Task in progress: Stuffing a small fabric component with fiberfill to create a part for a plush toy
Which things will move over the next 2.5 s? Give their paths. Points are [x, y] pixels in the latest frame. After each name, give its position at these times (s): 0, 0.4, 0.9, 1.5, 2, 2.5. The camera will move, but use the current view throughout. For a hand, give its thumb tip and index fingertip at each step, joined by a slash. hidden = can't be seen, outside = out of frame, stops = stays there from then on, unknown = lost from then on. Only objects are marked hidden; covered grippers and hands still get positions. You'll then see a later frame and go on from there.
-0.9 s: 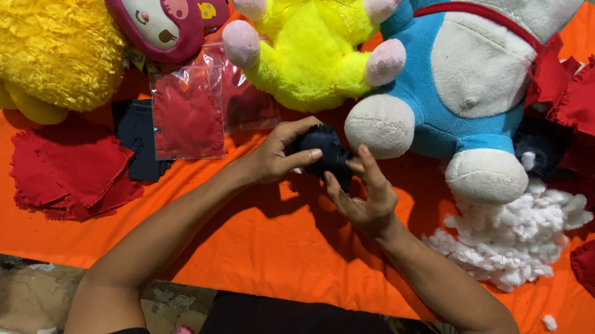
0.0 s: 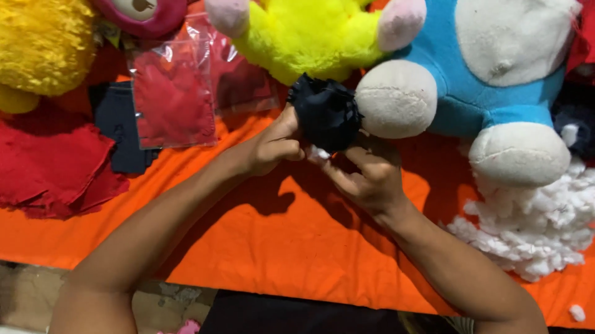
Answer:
dark navy fabric pouch: [324, 113] [320, 118] [295, 130] [307, 131] [312, 130] [325, 147]
small white fiberfill tuft: [318, 154] [330, 161] hidden hidden [347, 168] [345, 168]
left hand: [305, 153]/[329, 98] [321, 147]/[318, 98] [318, 123]/[315, 106] [328, 141]/[318, 96] [329, 139]/[313, 93] [331, 191]/[330, 114]
right hand: [323, 147]/[344, 148] [332, 161]/[330, 168] [326, 153]/[337, 127] [322, 151]/[315, 130] [354, 173]/[350, 170] [346, 176]/[362, 173]

